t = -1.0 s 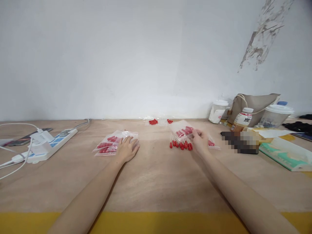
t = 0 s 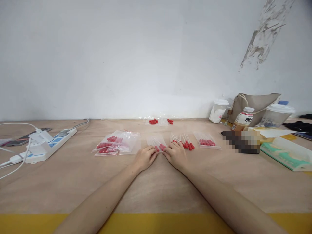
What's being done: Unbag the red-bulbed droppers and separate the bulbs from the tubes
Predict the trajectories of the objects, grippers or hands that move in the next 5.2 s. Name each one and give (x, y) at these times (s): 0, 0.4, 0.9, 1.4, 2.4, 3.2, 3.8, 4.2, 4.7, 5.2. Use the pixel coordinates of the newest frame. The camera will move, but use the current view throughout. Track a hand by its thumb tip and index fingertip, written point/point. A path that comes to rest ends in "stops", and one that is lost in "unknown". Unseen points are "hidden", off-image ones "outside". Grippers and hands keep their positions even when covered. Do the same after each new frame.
clear zip bag of droppers: (157, 144) (157, 144) (157, 145) (157, 145) (156, 148) (160, 151) (158, 154) stops
red-bulbed dropper: hidden hidden hidden hidden hidden hidden hidden hidden (168, 150) (188, 135)
left hand: (157, 153)/(159, 153) (157, 152)/(159, 153) (157, 153)/(157, 155) (158, 151)/(159, 153) (154, 149)/(155, 151) (156, 156)/(159, 150) (157, 159)/(154, 155) (158, 159)/(154, 155) (157, 158)/(154, 153) (156, 158)/(152, 153)
right hand: (164, 151)/(165, 152) (165, 150)/(165, 151) (163, 153)/(160, 153) (160, 154)/(159, 156) (160, 157)/(159, 159) (170, 157)/(166, 150) (167, 161)/(164, 150) (165, 160)/(165, 154) (168, 152)/(170, 150) (191, 133)/(193, 134)

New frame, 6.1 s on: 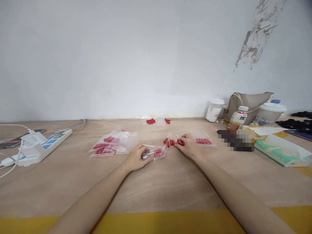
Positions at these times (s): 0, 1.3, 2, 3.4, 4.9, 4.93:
bunch of red-bulbed droppers: (156, 153) (156, 152) (159, 157) (171, 151) (171, 143) (171, 143)
left hand: (152, 158)/(150, 153) (152, 154)/(150, 153) (153, 159)/(155, 155) (151, 158)/(152, 152) (168, 141)/(169, 144) (168, 141)/(169, 144)
right hand: (176, 143)/(176, 141) (177, 141)/(177, 143) (162, 161)/(164, 154) (172, 155)/(170, 152) (172, 140)/(172, 139) (172, 141)/(172, 140)

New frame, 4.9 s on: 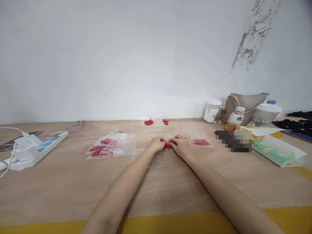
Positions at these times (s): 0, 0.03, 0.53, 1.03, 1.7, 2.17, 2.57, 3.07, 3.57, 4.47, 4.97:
clear zip bag of droppers: (153, 159) (153, 159) (150, 158) (135, 146) (126, 145) stops
clear zip bag of droppers: (200, 140) (200, 140) (200, 140) (200, 140) (198, 140) (193, 135) (188, 130) (152, 163) (152, 156) (153, 161) (150, 159)
left hand: (166, 142)/(166, 145) (165, 142)/(166, 145) (153, 150)/(152, 147) (130, 139)/(131, 137) (131, 146)/(132, 140) (132, 145)/(130, 137) (142, 158)/(145, 152) (149, 167)/(152, 153) (151, 155)/(151, 150) (161, 156)/(160, 156) (155, 152)/(157, 153)
right hand: (170, 141)/(170, 141) (169, 142)/(169, 141) (170, 144)/(173, 139) (177, 139)/(177, 140) (202, 138)/(209, 138) unknown

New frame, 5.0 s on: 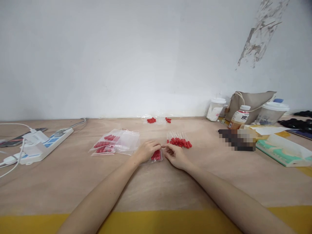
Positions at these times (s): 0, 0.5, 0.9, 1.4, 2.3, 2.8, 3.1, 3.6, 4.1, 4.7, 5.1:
pair of red-bulbed droppers: hidden hidden hidden hidden hidden (162, 150) (161, 151) (189, 129) (188, 137) (186, 139) hidden
left hand: (159, 149)/(161, 150) (161, 151)/(162, 151) (162, 152)/(162, 153) (158, 146)/(160, 146) (156, 159)/(157, 148) (155, 160)/(156, 148) (154, 159)/(155, 148) (153, 160)/(154, 150) (152, 160)/(152, 146) (151, 160)/(152, 146) (154, 162)/(154, 147)
right hand: (164, 152)/(162, 148) (165, 151)/(164, 153) (165, 151)/(165, 156) (168, 155)/(166, 157) (160, 162)/(161, 155) (163, 153)/(162, 151) (163, 154)/(164, 150) (192, 131)/(195, 129) (191, 140)/(187, 138) (190, 139)/(186, 139) (166, 155)/(163, 154)

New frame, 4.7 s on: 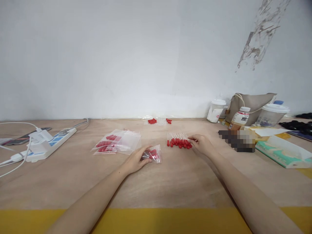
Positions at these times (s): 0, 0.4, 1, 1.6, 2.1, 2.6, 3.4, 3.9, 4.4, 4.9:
clear zip bag of droppers: (152, 154) (154, 155) (155, 159) (156, 160) (156, 159) (154, 160) (150, 159) (147, 158) (150, 159) (145, 167)
bunch of red-bulbed droppers: (153, 153) (155, 155) (157, 158) (159, 158) (164, 156) (187, 134) (168, 139) (165, 141) stops
left hand: (151, 160)/(152, 146) (155, 162)/(155, 147) (155, 168)/(158, 150) (154, 161)/(158, 150) (153, 162)/(157, 150) (151, 164)/(156, 154) unknown
right hand: (190, 140)/(186, 140) (166, 154)/(164, 154) (160, 164)/(161, 156) (162, 163)/(161, 158) (165, 156)/(165, 153) (188, 133)/(187, 131) (166, 144)/(164, 142) (162, 144)/(165, 141) (162, 147)/(162, 141) (167, 152)/(166, 151)

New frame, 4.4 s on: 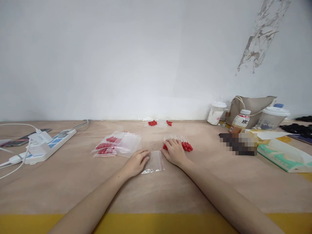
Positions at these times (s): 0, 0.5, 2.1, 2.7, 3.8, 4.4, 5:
clear zip bag of droppers: (150, 162) (145, 170) (129, 144) stops
clear zip bag of droppers: (113, 138) (113, 138) (115, 127) (149, 149) stops
left hand: (150, 157)/(153, 152) (146, 166)/(143, 162) (114, 131)/(110, 124) (153, 157)/(150, 148) (154, 161)/(152, 160) (156, 157)/(158, 158) (154, 155)/(155, 158)
right hand: (162, 149)/(163, 144) (168, 155)/(167, 154) (168, 156)/(168, 157) (166, 157)/(163, 156) (161, 156)/(159, 157) (159, 156)/(156, 159) (156, 157)/(155, 159)

